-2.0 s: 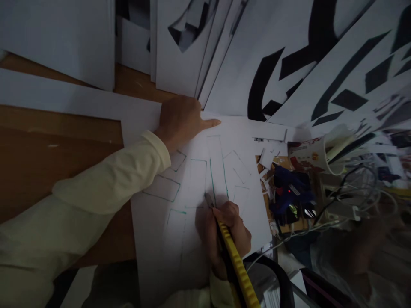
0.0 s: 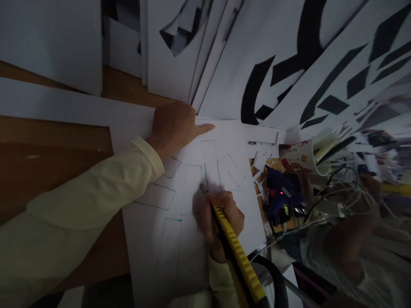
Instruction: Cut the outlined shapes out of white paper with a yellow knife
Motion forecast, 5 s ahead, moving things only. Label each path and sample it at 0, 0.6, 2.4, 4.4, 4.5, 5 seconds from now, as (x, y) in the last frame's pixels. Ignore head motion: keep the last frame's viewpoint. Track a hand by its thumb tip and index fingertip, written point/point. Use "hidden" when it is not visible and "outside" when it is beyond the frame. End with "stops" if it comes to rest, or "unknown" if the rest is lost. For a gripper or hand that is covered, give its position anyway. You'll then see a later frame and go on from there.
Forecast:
yellow utility knife: (232, 240) (240, 240) (240, 282) hidden outside outside
left hand: (214, 128)/(186, 125) (213, 127)/(189, 124) (214, 127)/(189, 126) (210, 123)/(188, 126) (207, 119)/(189, 125) (213, 112)/(186, 124)
right hand: (205, 200)/(205, 205) (258, 237)/(249, 262) (237, 282)/(230, 298) unknown

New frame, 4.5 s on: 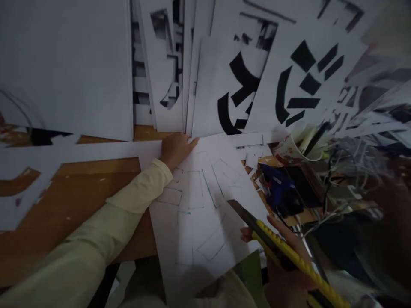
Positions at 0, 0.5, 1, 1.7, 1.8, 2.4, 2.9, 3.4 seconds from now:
yellow utility knife: (284, 249) outside (267, 278) (222, 244) (220, 236) (207, 222) stops
left hand: (198, 139)/(188, 146) (200, 133)/(185, 145) (210, 132)/(190, 143) (212, 142)/(201, 148) (212, 142)/(202, 147) (211, 140)/(205, 144) stops
right hand: (309, 283)/(265, 221) outside/(273, 265) unknown

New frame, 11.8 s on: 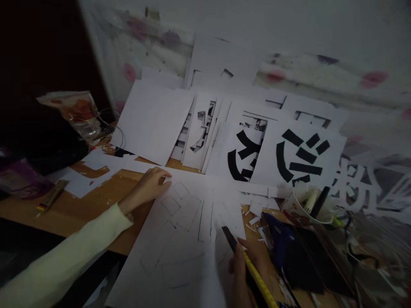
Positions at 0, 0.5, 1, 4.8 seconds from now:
yellow utility knife: (253, 274) (234, 237) (216, 203) hidden
left hand: (171, 181)/(172, 179) (205, 177)/(198, 177) (199, 170)/(192, 173) (199, 171)/(198, 174)

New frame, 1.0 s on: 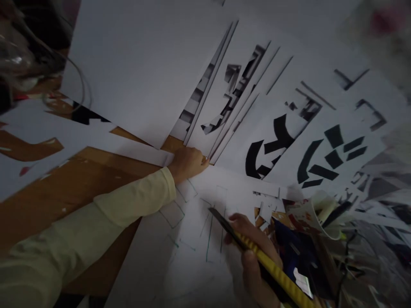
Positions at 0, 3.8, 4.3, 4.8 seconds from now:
yellow utility knife: (262, 258) hidden hidden outside
left hand: (207, 159)/(196, 160) (207, 162)/(202, 161) (214, 172)/(202, 165) (223, 181)/(208, 167)

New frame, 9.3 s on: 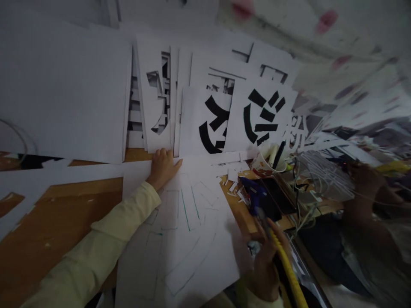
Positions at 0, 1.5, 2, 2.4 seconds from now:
yellow utility knife: (283, 257) (289, 254) (249, 267) (219, 264)
right hand: (279, 236)/(278, 221) (295, 228)/(289, 222) (239, 234)/(232, 225) (212, 236)/(205, 225)

